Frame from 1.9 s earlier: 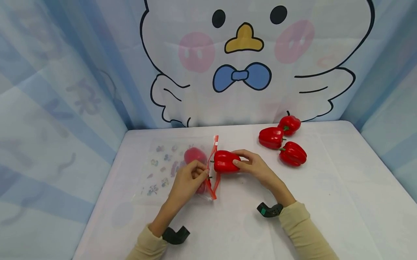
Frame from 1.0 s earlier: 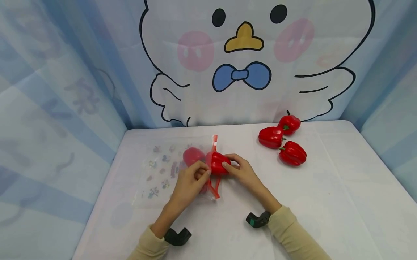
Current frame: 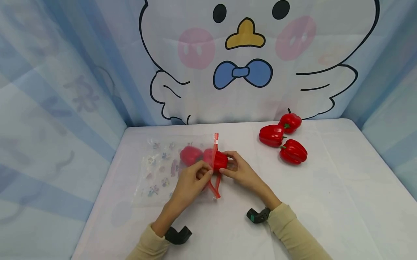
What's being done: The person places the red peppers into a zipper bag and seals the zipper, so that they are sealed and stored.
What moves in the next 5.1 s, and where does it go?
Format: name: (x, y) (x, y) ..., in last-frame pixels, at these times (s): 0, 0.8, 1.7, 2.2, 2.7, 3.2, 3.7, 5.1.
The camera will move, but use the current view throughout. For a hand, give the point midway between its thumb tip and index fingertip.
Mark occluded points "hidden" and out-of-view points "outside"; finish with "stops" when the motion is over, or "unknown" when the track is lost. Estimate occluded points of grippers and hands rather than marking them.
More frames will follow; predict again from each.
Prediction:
red bell pepper: (215, 160) (215, 159) (209, 157) (204, 157) (202, 156) stops
red bell pepper: (190, 155) (190, 155) (185, 156) (182, 156) (179, 156) stops
right hand: (222, 161) (223, 159) (219, 159) (218, 159) (218, 159) (227, 152) (253, 141) (300, 142)

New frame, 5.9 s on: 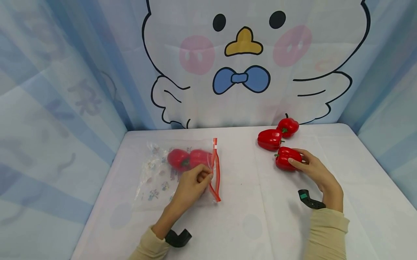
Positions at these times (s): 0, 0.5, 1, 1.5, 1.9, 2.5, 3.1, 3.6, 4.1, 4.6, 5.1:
red bell pepper: (288, 159) (287, 160) (278, 160) (263, 161) (249, 164) (228, 171) (220, 173) (214, 175) (211, 177) hidden hidden
right hand: (291, 153) (287, 153) (279, 154) (263, 157) (248, 160) (228, 166) (219, 170) (214, 172) (215, 176) stops

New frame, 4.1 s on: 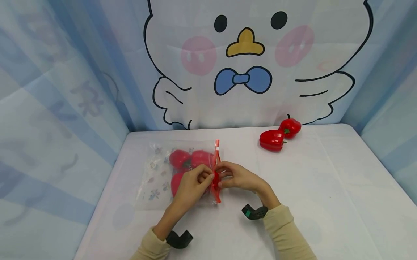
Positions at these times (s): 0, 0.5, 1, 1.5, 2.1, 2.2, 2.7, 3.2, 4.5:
red bell pepper: (272, 141) (272, 141) (272, 141) (272, 141) (272, 141) (272, 141) (272, 141) (271, 141) (263, 146)
right hand: (216, 177) (215, 177) (214, 177) (233, 161) (274, 136) (279, 135) (285, 134) (282, 134) (269, 143)

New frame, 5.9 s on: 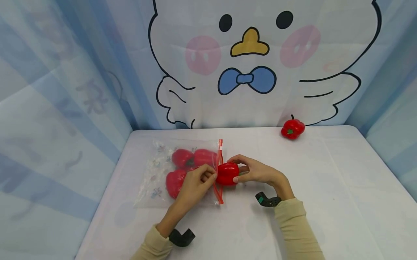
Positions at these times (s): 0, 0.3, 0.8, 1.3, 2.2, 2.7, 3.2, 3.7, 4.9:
red bell pepper: hidden hidden (189, 175) (186, 177) (184, 178) (180, 178) (178, 179) stops
red bell pepper: (227, 174) (226, 176) (223, 177) (219, 178) (216, 181) (212, 184) (208, 188) (206, 192) (206, 192)
red bell pepper: (177, 184) (177, 184) (172, 185) (166, 185) (163, 186) (159, 185) stops
right hand: (231, 171) (231, 173) (226, 174) (221, 175) (221, 177) (219, 180) (216, 181) (214, 182) (242, 162)

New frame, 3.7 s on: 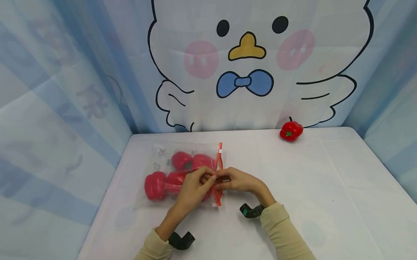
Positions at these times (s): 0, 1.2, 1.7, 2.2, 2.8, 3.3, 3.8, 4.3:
red bell pepper: (291, 131) (291, 131) (291, 131) (291, 131) (291, 131) (290, 132) (289, 132) (282, 136)
right hand: (214, 184) (241, 163) (272, 134) (300, 121) (295, 125) (294, 129) (292, 131) (283, 134)

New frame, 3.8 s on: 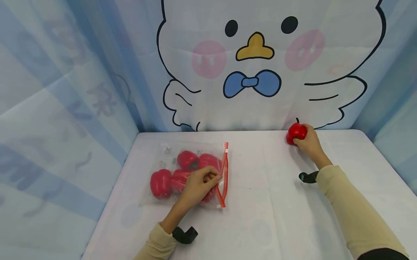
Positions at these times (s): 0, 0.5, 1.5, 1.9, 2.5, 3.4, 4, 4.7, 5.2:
red bell pepper: (210, 162) (210, 162) (210, 162) (210, 162) (208, 162) (205, 161) (202, 159) (199, 158) (195, 157)
red bell pepper: (296, 134) (288, 137) (256, 163) (246, 172) (233, 173) (230, 172) (226, 169) (221, 165) (217, 162)
red bell pepper: (188, 160) (188, 160) (188, 160) (188, 160) (185, 160) (183, 159) (179, 158) (176, 159) (174, 159)
right hand: (299, 132) (290, 136) (258, 161) (248, 169) (237, 170) (233, 168) (230, 167) (227, 166) (226, 165)

